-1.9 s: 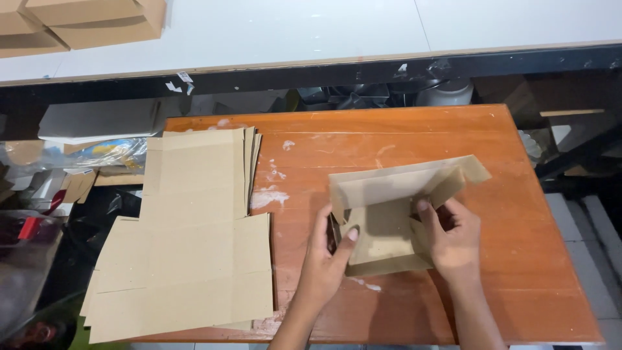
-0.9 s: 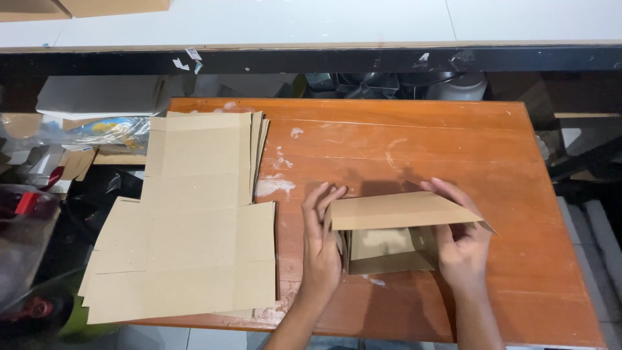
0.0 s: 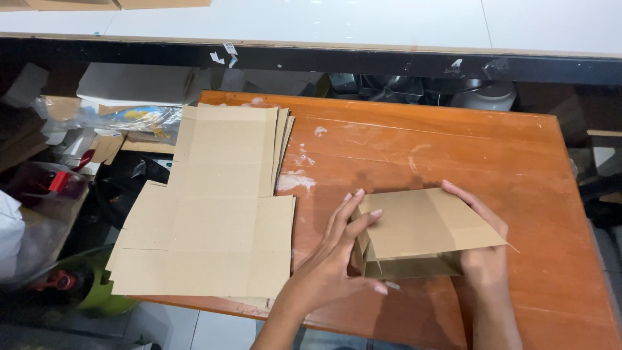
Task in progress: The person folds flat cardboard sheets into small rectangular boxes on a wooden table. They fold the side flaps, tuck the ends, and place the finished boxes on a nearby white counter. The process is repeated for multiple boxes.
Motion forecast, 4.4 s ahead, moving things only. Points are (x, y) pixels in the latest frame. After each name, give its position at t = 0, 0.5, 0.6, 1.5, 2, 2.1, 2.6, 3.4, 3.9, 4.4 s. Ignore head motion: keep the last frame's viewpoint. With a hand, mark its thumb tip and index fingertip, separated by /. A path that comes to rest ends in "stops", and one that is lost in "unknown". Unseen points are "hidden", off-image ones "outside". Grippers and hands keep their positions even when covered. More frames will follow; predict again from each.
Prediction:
brown cardboard box: (418, 233) (414, 237) (414, 238) (412, 232) (413, 232) (414, 231) (412, 226) (406, 223) stops
left hand: (386, 293)/(380, 212) (371, 256)/(376, 220) (373, 255)/(376, 221) (378, 256)/(380, 220) (370, 270)/(370, 202) (386, 289)/(370, 201) (362, 249)/(371, 215) (356, 250)/(365, 230) (352, 248)/(368, 229) (372, 253)/(366, 234)
right hand: (454, 213)/(442, 187) (485, 248)/(493, 244) (502, 257)/(500, 252) (479, 257)/(469, 236) (466, 254)/(467, 244) (466, 252)/(468, 243) (454, 258)/(469, 240) (456, 257)/(458, 247) (453, 258)/(456, 247) (442, 266)/(452, 246)

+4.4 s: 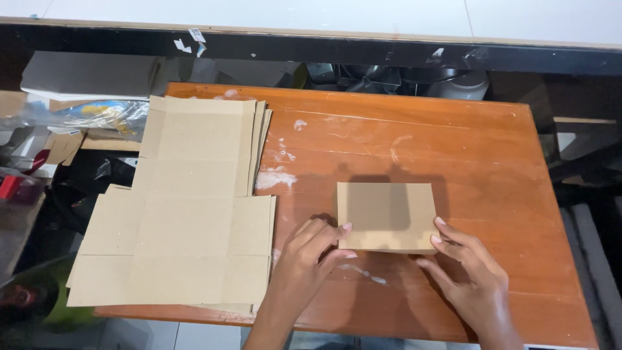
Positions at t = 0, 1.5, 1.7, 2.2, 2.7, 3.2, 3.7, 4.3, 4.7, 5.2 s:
brown cardboard box: (386, 217) (373, 98) outside outside outside outside outside outside outside hidden
flat die-cut cardboard sheet: (185, 206) (185, 206) (185, 206) (185, 206) (185, 206) (185, 206) (202, 208) (323, 204) (397, 229) (404, 230)
left hand: (355, 252)/(347, 233) (277, 228)/(264, 152) (229, 248)/(220, 217) (224, 250)/(235, 247) (220, 260)/(233, 258) (227, 295)/(219, 254) (155, 296)/(193, 275) (221, 279)/(237, 277) (369, 330)/(373, 307) (371, 333)/(375, 290)
right hand: (424, 259)/(433, 240) (412, 145)/(413, 54) (366, 1)/outside outside outside (230, 246)/(203, 205) (270, 269)/(256, 269) (441, 273)/(432, 267) (472, 323)/(460, 312) (411, 338)/(408, 295)

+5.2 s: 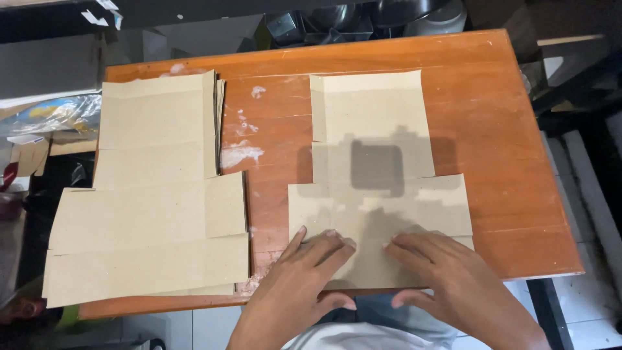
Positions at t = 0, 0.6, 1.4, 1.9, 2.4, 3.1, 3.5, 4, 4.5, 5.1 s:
flat die-cut cardboard sheet: (377, 190) (373, 181) (374, 177) (373, 180) (371, 179) (373, 186) (375, 188) (356, 147) (369, 168) (367, 169)
left hand: (350, 297)/(351, 255) (335, 243)/(330, 225) (327, 231)/(336, 213) (378, 286)/(378, 242) (409, 298)/(405, 242) (322, 229)/(342, 210) (287, 188)/(332, 209) (258, 193)/(317, 177) (316, 205)/(292, 177) (312, 216)/(335, 189)
right hand: (394, 294)/(387, 254) (386, 241)/(372, 214) (383, 259)/(388, 204) (417, 245)/(422, 198) (412, 243)/(413, 196) (415, 259)/(432, 258) (460, 250)/(451, 240) (423, 147)/(423, 153) (397, 143)/(396, 131) (396, 215)/(396, 136)

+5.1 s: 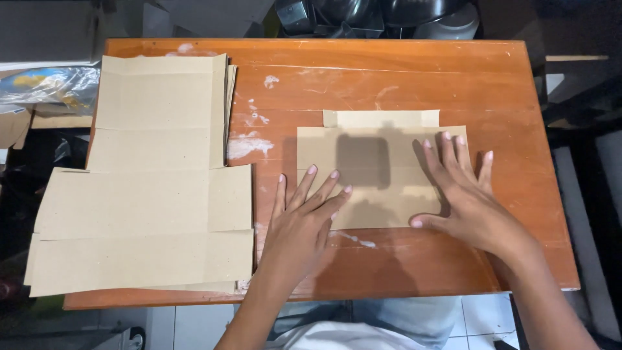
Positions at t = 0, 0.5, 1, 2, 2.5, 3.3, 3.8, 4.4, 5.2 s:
flat die-cut cardboard sheet: (382, 173) (384, 170) (382, 171) (389, 174) (394, 176) (382, 205) (386, 203) (392, 199) (393, 206)
left hand: (324, 218)/(350, 191) (335, 224)/(351, 193) (327, 217)/(351, 193) (352, 225)/(346, 186) (296, 230)/(266, 173) (351, 148)/(347, 87) (331, 113)/(342, 104) (333, 123)/(341, 119) (372, 154)/(361, 113)
right hand: (408, 222)/(415, 142) (339, 230)/(338, 149) (406, 226)/(420, 134) (387, 178)/(380, 141) (445, 196)/(418, 191) (402, 272)/(395, 219) (399, 95)/(392, 98) (406, 117)/(402, 108) (384, 126)/(397, 95)

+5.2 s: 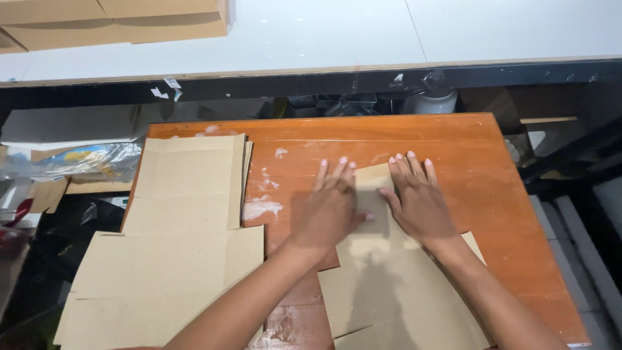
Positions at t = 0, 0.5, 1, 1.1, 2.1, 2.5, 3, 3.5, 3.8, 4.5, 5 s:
flat die-cut cardboard sheet: (394, 261) (393, 256) (397, 256) (396, 260) (394, 279) (381, 275) (387, 271) (381, 274) (381, 275) (382, 274) (388, 273)
left hand: (370, 212)/(358, 177) (348, 206)/(336, 174) (400, 194)/(386, 165) (373, 192)/(364, 168) (357, 287)/(352, 270) (347, 279)/(342, 259) (357, 272)/(348, 245) (387, 265)/(361, 226) (401, 240)/(379, 207) (367, 237)/(348, 208) (372, 247)/(356, 213)
right hand: (379, 187)/(389, 161) (394, 185)/(389, 162) (398, 182)/(392, 160) (399, 181)/(393, 160) (421, 249)/(401, 228) (390, 272)/(392, 234) (342, 245)/(337, 210) (398, 221)/(390, 195) (398, 219)/(387, 196) (399, 220)/(387, 195) (407, 217)/(398, 192)

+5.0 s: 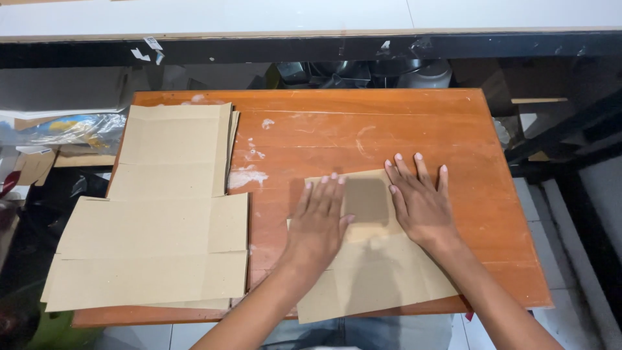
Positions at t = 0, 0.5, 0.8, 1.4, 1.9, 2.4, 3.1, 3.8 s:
flat die-cut cardboard sheet: (371, 243) (376, 241) (371, 240) (376, 228) (361, 213) (359, 203) (361, 197) (364, 194)
left hand: (356, 216)/(342, 185) (350, 265)/(334, 222) (347, 265)/(329, 220) (343, 266)/(322, 216) (334, 257)/(315, 214) (302, 264)/(269, 216) (369, 320)/(357, 270) (377, 340)/(355, 278)
right hand: (392, 189)/(385, 165) (335, 218)/(336, 178) (385, 203)/(393, 167) (408, 128)/(416, 105) (340, 198)/(334, 163) (346, 181)/(341, 155) (354, 172)/(349, 160) (354, 174)/(349, 163)

